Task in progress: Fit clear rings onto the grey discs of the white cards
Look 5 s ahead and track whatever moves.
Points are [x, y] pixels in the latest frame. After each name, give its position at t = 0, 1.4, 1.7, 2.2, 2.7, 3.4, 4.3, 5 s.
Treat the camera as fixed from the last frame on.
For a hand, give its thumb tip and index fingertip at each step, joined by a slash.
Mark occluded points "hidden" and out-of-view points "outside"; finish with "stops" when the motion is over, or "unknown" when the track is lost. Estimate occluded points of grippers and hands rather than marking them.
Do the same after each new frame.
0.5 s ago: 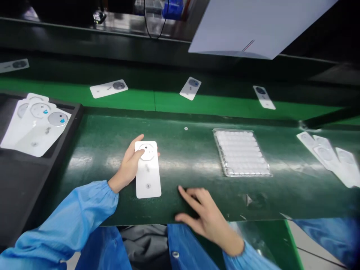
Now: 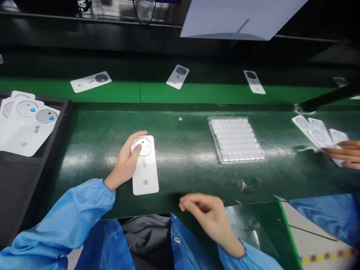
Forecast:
white card with grey disc: [145, 165] [131, 165] [130, 166] [128, 169] [139, 64] stops
white card with grey disc: [178, 76] [178, 76] [178, 76] [178, 76] [138, 71] [141, 153] [139, 162] [140, 162]
left hand: [142, 145]/[145, 132] [158, 165]/[139, 129] [156, 166]/[134, 130] [149, 150]/[147, 140] [139, 82]/[127, 69] [143, 138]/[134, 126] [143, 147]/[140, 132] [144, 146]/[137, 130]
right hand: [180, 199]/[177, 204] [155, 157]/[155, 162] [152, 158]/[161, 161] [145, 177]/[147, 182] [158, 87]/[155, 104] [143, 153]/[146, 162] [148, 147]/[142, 145] [216, 160]/[217, 172]

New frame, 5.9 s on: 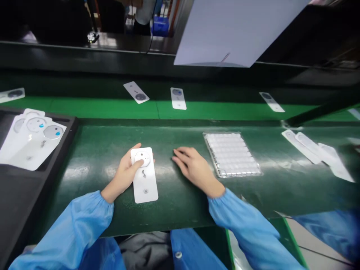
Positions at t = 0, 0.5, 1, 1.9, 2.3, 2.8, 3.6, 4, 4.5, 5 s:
white card with grey disc: [145, 175] [145, 174] [149, 186] [150, 191] [158, 184] [159, 184] [152, 184] [162, 100] [123, 95] [123, 95]
left hand: [147, 159]/[139, 145] [148, 162]/[139, 140] [160, 177]/[162, 174] [162, 181]/[164, 173] [158, 181]/[161, 157] [160, 182]/[155, 150] [154, 167]/[149, 150] [132, 154]/[124, 137] [214, 168]/[213, 150] [219, 160]/[214, 142]
right hand: [173, 160]/[170, 153] [174, 217]/[169, 221] [164, 173]/[162, 175] [160, 178]/[161, 182] [161, 172]/[160, 175] [157, 170]/[158, 174] [152, 189]/[155, 164] [176, 101]/[182, 91] [255, 150]/[250, 151] [252, 152]/[247, 154]

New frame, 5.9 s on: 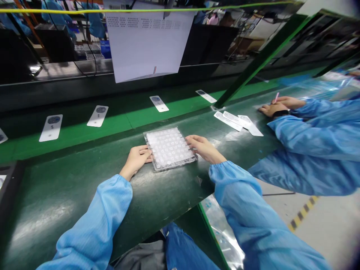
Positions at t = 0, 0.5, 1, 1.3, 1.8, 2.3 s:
clear plastic ring tray: [170, 148] [171, 147] [172, 143] [157, 148] [147, 146] [142, 137]
left hand: [152, 152]/[153, 148] [150, 151]/[154, 148] [137, 153]/[139, 148] [133, 160]/[121, 146] [144, 168]/[123, 148] [133, 161]/[120, 148]
right hand: [184, 139]/[184, 142] [182, 138]/[183, 143] [182, 134]/[182, 140] [163, 137]/[166, 142] [149, 135]/[156, 137] [145, 129]/[151, 130]

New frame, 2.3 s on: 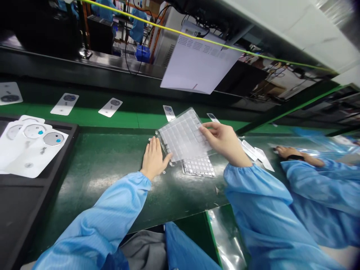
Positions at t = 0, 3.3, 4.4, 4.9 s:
white card with grey disc: [65, 103] [100, 154] [135, 191] [134, 189]
left hand: [171, 154]/[158, 139] [145, 153]/[146, 147] [147, 162]/[144, 154] [146, 159]/[141, 152]

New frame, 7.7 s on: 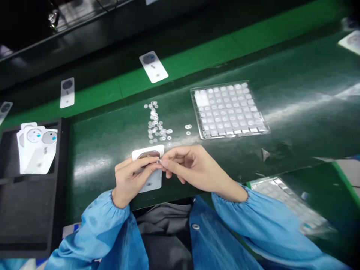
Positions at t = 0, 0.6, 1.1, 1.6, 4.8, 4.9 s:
white card with grey disc: [148, 169] [163, 172] [165, 171] [165, 169] [215, 21] [215, 21]
white card with grey disc: [67, 92] [67, 92] [67, 92] [67, 92] [111, 133] [122, 145]
left hand: [157, 165]/[159, 159] [141, 159]/[142, 148] [140, 161]/[140, 149] [139, 161]/[118, 134] [119, 127]/[118, 117] [121, 136]/[122, 130]
right hand: [158, 166]/[157, 167] [137, 158]/[143, 160] [143, 155]/[145, 159] [140, 156]/[144, 161] [124, 141]/[137, 144] [123, 151]/[135, 160]

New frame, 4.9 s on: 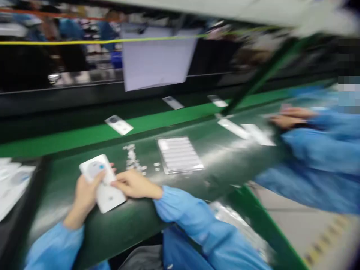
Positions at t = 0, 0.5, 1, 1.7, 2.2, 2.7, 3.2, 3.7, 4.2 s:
white card with grey disc: [103, 183] [95, 194] [92, 199] [97, 200] [106, 197] [107, 197] [113, 195] [112, 199] [110, 201]
left hand: [108, 172]/[107, 167] [104, 177]/[107, 180] [106, 180]/[108, 187] [99, 178]/[111, 179] [103, 175]/[112, 175] [103, 175]/[108, 171] [107, 178]/[101, 167] [128, 197]/[128, 190] [129, 200]/[122, 176]
right hand: [108, 186]/[117, 194] [113, 181]/[107, 179] [114, 180]/[104, 181] [113, 172]/[115, 175] unknown

